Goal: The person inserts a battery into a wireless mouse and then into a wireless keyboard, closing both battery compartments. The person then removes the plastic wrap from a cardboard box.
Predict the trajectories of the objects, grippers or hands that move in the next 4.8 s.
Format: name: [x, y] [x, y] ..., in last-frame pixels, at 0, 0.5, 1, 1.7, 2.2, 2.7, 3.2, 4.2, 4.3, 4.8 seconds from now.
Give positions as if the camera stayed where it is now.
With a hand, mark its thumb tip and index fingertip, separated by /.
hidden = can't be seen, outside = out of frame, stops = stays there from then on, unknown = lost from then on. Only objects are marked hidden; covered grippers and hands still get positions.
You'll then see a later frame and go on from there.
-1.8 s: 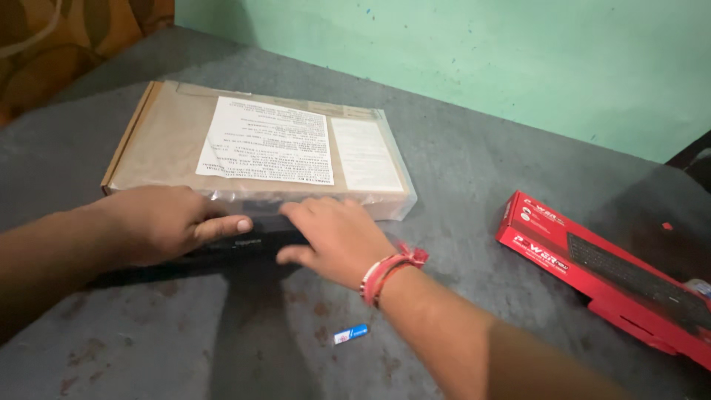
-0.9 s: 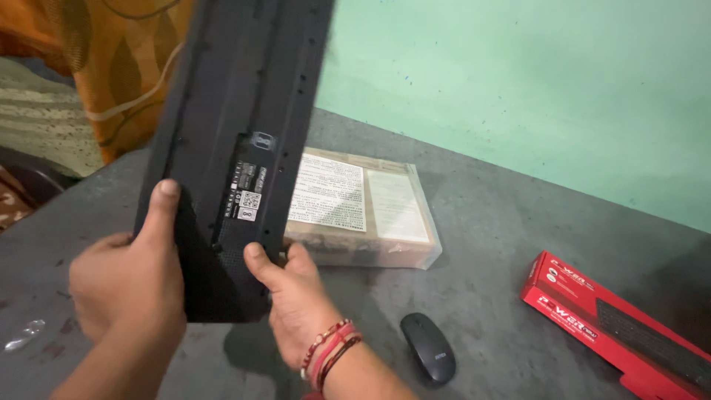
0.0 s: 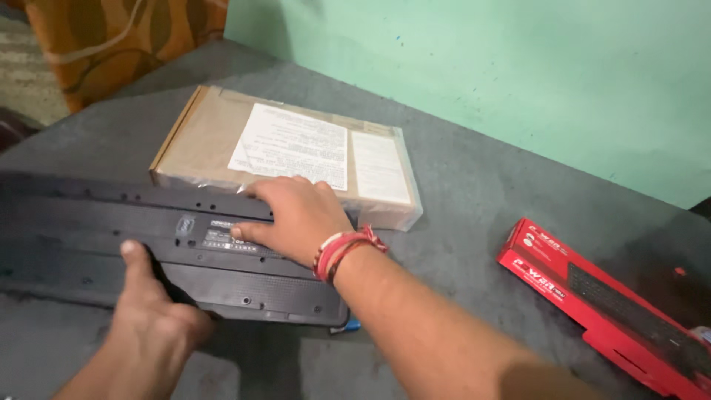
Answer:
black wireless keyboard: [150, 247] [134, 299] [159, 167] [184, 300] [169, 300] [148, 294] stops
black keyboard battery cover: hidden hidden hidden [293, 272] [272, 267] [264, 266] [265, 267] [265, 267] [265, 267] hidden
left hand: [132, 239]/[181, 247] [109, 306]/[121, 325] [154, 156]/[105, 179] [235, 261]/[210, 246] [213, 255]/[198, 241] [243, 281]/[236, 259] [251, 282]/[246, 275] [124, 292]/[129, 281] [99, 298]/[101, 283] [164, 303]/[169, 284]
right hand: [244, 234]/[255, 200] [223, 332]/[237, 280] [205, 252]/[222, 223] [249, 334]/[209, 308] [222, 333]/[199, 309] [285, 275]/[283, 258] [294, 278]/[281, 265] [144, 294]/[148, 295] [127, 300]/[136, 300] [195, 304]/[187, 291]

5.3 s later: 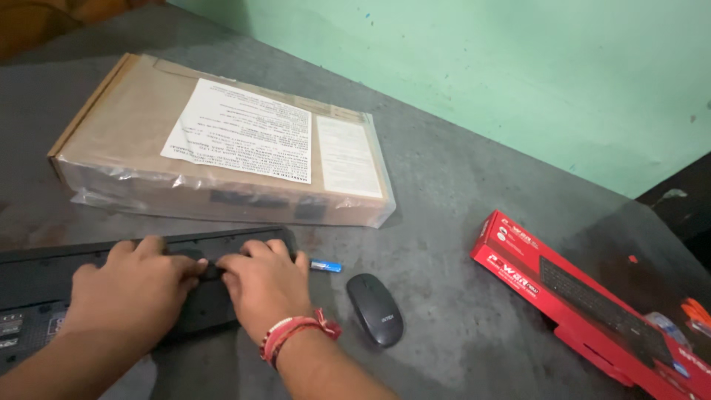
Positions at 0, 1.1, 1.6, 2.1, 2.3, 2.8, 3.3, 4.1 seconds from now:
left hand: [195, 283]/[196, 269] [174, 294]/[174, 269] [172, 293]/[170, 275] [172, 280]/[170, 265] [173, 259]/[178, 242] [156, 246]/[169, 228] [151, 302]/[180, 255] [156, 294]/[174, 225]
right hand: [230, 278]/[220, 266] [209, 287]/[207, 268] [217, 272]/[205, 256] [211, 282]/[208, 256] [226, 287]/[222, 265] [240, 267]/[232, 254] [215, 278]/[215, 275] [217, 282]/[218, 270]

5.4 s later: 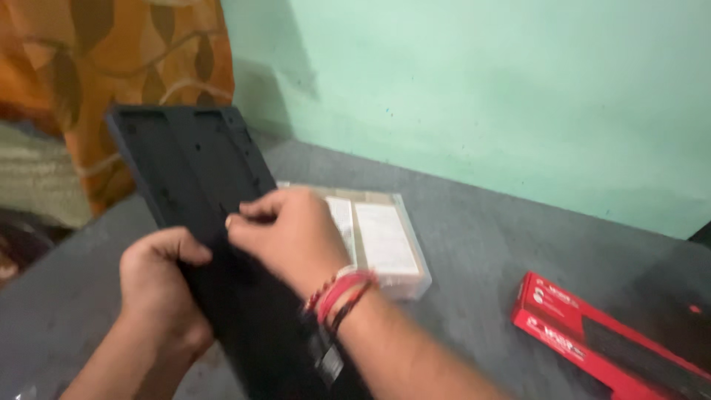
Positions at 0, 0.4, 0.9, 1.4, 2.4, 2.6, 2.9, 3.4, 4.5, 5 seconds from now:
black wireless keyboard: [256, 294] [299, 366] outside outside outside stops
black keyboard battery cover: hidden [240, 317] [218, 389] [207, 389] [200, 388] [200, 388] hidden hidden hidden hidden
left hand: [204, 249]/[227, 231] [230, 342]/[244, 314] outside/[232, 381] outside outside/[111, 358] [199, 393]/[108, 355] [198, 397]/[106, 363] outside/[109, 369] [174, 399]/[105, 371] [172, 399]/[106, 368]
right hand: [232, 221]/[250, 215] [250, 321]/[259, 309] [234, 392]/[241, 379] [220, 391]/[231, 382] [210, 387]/[231, 374] [208, 390]/[229, 375] [197, 397]/[226, 368] outside/[222, 365] [210, 397]/[224, 381] outside/[207, 378]

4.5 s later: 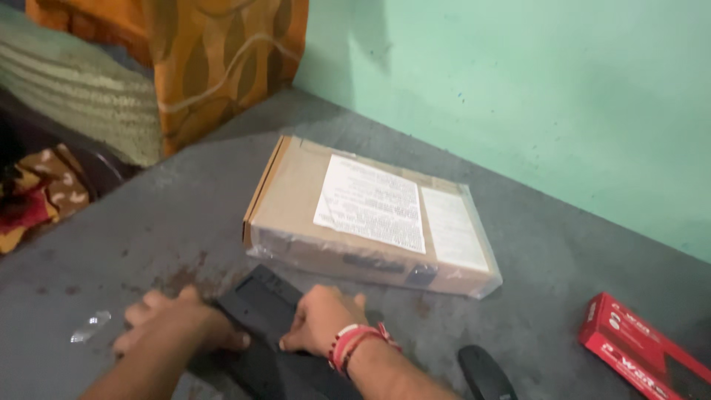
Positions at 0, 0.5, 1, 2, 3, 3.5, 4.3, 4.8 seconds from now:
black wireless keyboard: [317, 380] [317, 380] [317, 380] [317, 380] [317, 380] outside outside outside
black keyboard battery cover: hidden hidden hidden [286, 362] [314, 316] [344, 353] [264, 337] [266, 348]
left hand: [248, 343]/[189, 304] [246, 342]/[189, 301] [245, 341]/[190, 303] [248, 343]/[193, 310] [238, 344]/[171, 312] outside [202, 356]/[173, 365] [200, 379]/[135, 377]
right hand: [285, 348]/[297, 337] [282, 351]/[284, 331] [286, 344]/[290, 336] [286, 367]/[294, 352] [321, 312]/[321, 323] [347, 345]/[351, 347] [263, 325]/[274, 327] [267, 328]/[278, 326]

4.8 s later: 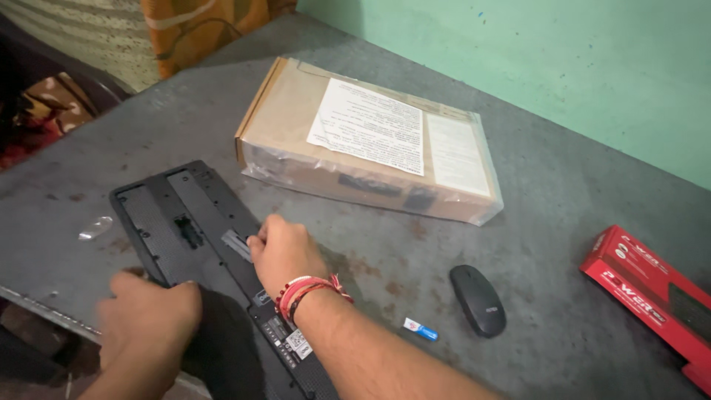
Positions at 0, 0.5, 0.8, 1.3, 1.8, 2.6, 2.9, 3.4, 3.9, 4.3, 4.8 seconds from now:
black wireless keyboard: [239, 317] [266, 335] stops
blue and white battery: [421, 329] [421, 329] [396, 310] [357, 281] [233, 249] [271, 250] [275, 244] [244, 229] [220, 219] [219, 244] [204, 262]
black keyboard battery cover: [238, 246] hidden hidden hidden [253, 288] stops
left hand: [189, 285]/[129, 283] [297, 280]/[292, 241] [348, 294]/[355, 273] [318, 268]/[323, 249] [170, 278]/[119, 240] [218, 299]/[203, 270] [218, 300]/[219, 274] [212, 299]/[214, 267] [212, 301]/[213, 271] [220, 302]/[172, 233] [218, 304]/[159, 219]
right hand: [251, 240]/[263, 240] [344, 270]/[341, 262] [397, 338]/[394, 305] [346, 269]/[350, 256] [234, 240]/[249, 220] [261, 255]/[266, 241] [259, 250]/[262, 239] [239, 230]/[252, 224] [223, 227]/[240, 214] [222, 236]/[229, 219] [202, 262]/[196, 237]

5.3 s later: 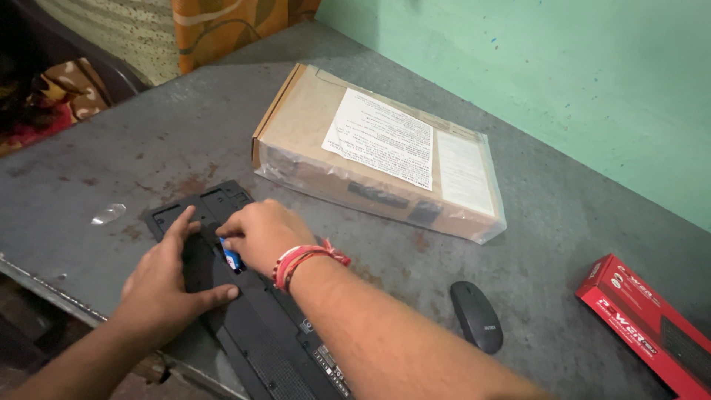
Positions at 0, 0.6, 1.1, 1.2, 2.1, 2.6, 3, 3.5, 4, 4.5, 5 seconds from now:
black wireless keyboard: [278, 330] [278, 330] [278, 330] [278, 330] [278, 330] [278, 330] [287, 335] [329, 306] stops
blue and white battery: [231, 256] [235, 251] [238, 252] [238, 254] [258, 265] [258, 265] [258, 265] [258, 265] [258, 265] [258, 265] hidden
black keyboard battery cover: [284, 276] [284, 276] [284, 276] [284, 276] [284, 276] [290, 284] [294, 290] [303, 234] [301, 207] [264, 242] [264, 255]
left hand: [238, 295]/[186, 204] [239, 291]/[187, 206] [238, 293]/[187, 206] [239, 293]/[186, 206] [232, 291]/[184, 206] [237, 290]/[215, 231] [240, 289]/[210, 224] [266, 228]/[251, 249] [269, 210]/[275, 206] [243, 248]/[238, 235] [246, 262]/[252, 248]
right hand: [229, 245]/[221, 232] [232, 274]/[215, 241] [246, 279]/[220, 238] [246, 280]/[220, 242] [286, 257]/[287, 224] [270, 270]/[277, 264] [280, 297]/[283, 283] [306, 236]/[311, 239] [293, 228]/[293, 213] [273, 262]/[274, 253] [261, 270]/[267, 263]

